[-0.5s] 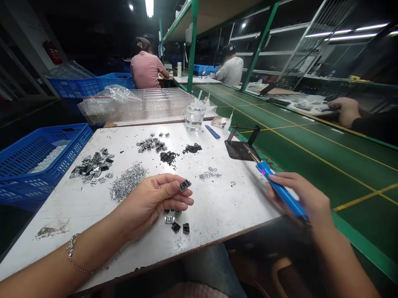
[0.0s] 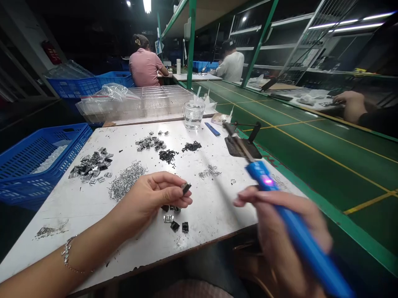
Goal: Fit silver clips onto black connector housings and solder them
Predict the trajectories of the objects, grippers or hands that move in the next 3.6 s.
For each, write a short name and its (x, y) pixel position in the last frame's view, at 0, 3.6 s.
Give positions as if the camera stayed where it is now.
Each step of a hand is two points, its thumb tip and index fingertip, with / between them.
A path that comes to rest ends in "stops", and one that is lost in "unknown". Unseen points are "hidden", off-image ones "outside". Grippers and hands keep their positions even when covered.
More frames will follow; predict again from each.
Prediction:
left hand: (185, 190)/(184, 186) (181, 179)/(181, 178)

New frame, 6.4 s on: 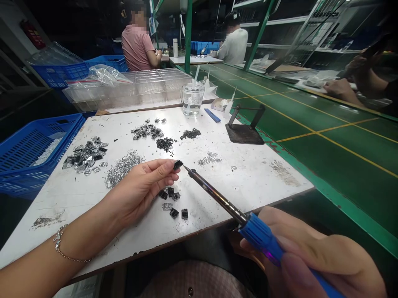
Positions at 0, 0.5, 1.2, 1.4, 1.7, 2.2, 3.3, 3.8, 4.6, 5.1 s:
blue soldering iron: (262, 238) (251, 237) hidden hidden hidden (284, 172) (262, 149) stops
black and silver connector housing: (178, 165) (179, 166) (179, 166) (179, 166) (179, 166) (183, 169) (192, 193) (201, 187) stops
left hand: (175, 163)/(176, 164) (175, 164)/(177, 165) (175, 165)/(176, 165) (176, 166)/(175, 164) (176, 165)/(175, 165) (184, 172)/(181, 166) (188, 196)/(198, 183) (143, 155)/(141, 156) (139, 144)/(136, 151) (138, 140)/(138, 145)
right hand: (276, 244)/(279, 250) (263, 243)/(267, 244) unknown

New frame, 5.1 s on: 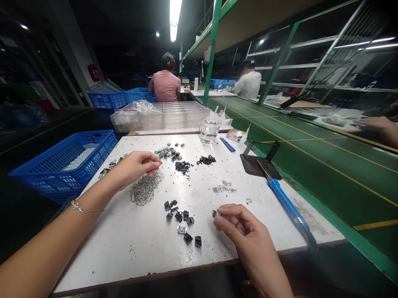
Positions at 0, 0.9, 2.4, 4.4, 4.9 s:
blue soldering iron: (276, 188) (276, 188) (278, 191) (300, 205) (272, 184)
black and silver connector housing: (215, 214) (206, 214) (203, 201) (161, 155) hidden
small silver wire clip: (161, 162) (202, 212) hidden hidden hidden
left hand: (163, 163)/(162, 166) (205, 212)/(201, 210) (203, 202)/(204, 201) (165, 158)/(164, 158) (148, 145)/(148, 140)
right hand: (217, 216)/(219, 212) (208, 219)/(215, 210) (300, 202)/(277, 190) (297, 208)/(309, 212) (284, 195)/(269, 184)

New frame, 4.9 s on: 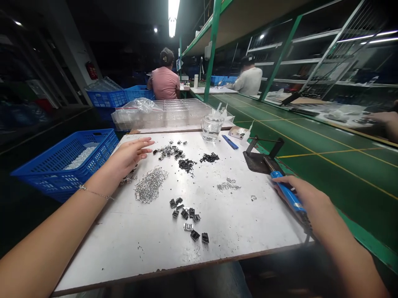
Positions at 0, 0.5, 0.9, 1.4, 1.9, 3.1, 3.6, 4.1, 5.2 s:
black and silver connector housing: (179, 200) (179, 200) (188, 202) (200, 205) (205, 209) (204, 214) (210, 203) (212, 204) (211, 207)
tiny black plastic insert: hidden hidden hidden hidden hidden hidden (204, 188) (208, 194) (211, 202)
left hand: (152, 143)/(152, 138) (160, 168)/(157, 168) (185, 195)/(181, 202) (202, 210)/(204, 201) (177, 166)/(176, 163) (184, 166)/(184, 170) (207, 193)/(201, 187) (209, 193)/(209, 192) (214, 203)/(211, 203)
right hand: (290, 192)/(275, 181) (297, 190)/(279, 172) (272, 195)/(268, 178) (205, 208)/(204, 196) (208, 211)/(207, 207) (206, 216)/(204, 212) (216, 203)/(212, 201) (219, 203)/(214, 201) (216, 208)/(214, 204)

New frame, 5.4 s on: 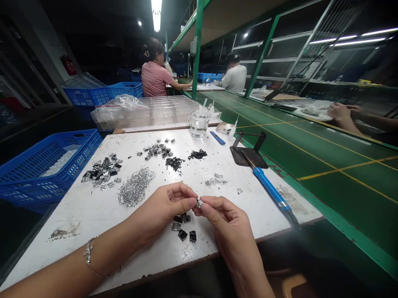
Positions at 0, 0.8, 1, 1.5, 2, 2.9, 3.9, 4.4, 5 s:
blue soldering iron: (261, 176) (261, 176) (261, 176) (263, 176) (299, 193) (244, 221) (242, 221) (271, 229) (257, 173)
black and silver connector housing: (199, 203) (203, 201) (195, 199) (185, 179) (186, 184) (185, 186) (186, 187) (185, 187) (188, 192)
left hand: (199, 200)/(197, 200) (199, 205)/(203, 204) (195, 205)/(192, 207) (187, 180)/(185, 186) (186, 181)/(186, 187) (184, 185)/(183, 191) (185, 187)/(183, 192) (185, 187)/(183, 191) (192, 193)/(186, 198)
right hand: (202, 205)/(200, 202) (208, 206)/(202, 204) (202, 217)/(192, 205) (290, 186)/(264, 175) (301, 207)/(299, 195) (249, 214)/(260, 231) (247, 212)/(257, 229) (279, 218)/(287, 236) (271, 182)/(250, 170)

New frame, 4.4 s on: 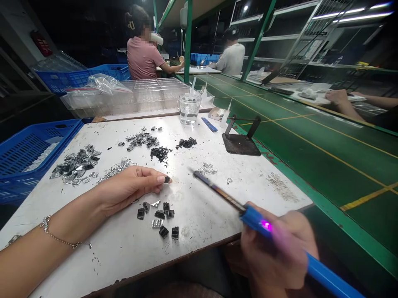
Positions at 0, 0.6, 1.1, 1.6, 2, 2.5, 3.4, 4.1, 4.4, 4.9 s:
blue soldering iron: (259, 223) (249, 161) (255, 168) (255, 168) (255, 168) (255, 168) (255, 168) (255, 168) (255, 168) (271, 171)
black and silver connector housing: (167, 180) (170, 185) (187, 189) (205, 192) (206, 190) (205, 196) (195, 200) (190, 199) (187, 198) (169, 176)
tiny black plastic insert: hidden hidden hidden hidden hidden (200, 186) (193, 196) hidden hidden hidden
left hand: (167, 179)/(165, 184) (174, 186)/(168, 191) (195, 196)/(193, 194) (185, 143)/(180, 145) (185, 140)/(184, 140) (200, 185)/(198, 178) (196, 199)/(189, 197) (196, 212)/(205, 216) (187, 203)/(184, 204) (168, 175)/(167, 175)
right hand: (268, 213)/(276, 231) (263, 169)/(242, 157) (193, 207)/(190, 193) (203, 196)/(204, 191) (205, 195)/(206, 190) (208, 201)/(201, 186) (195, 208)/(190, 195) (203, 199)/(200, 196) (250, 186)/(255, 163) (270, 184)/(272, 177)

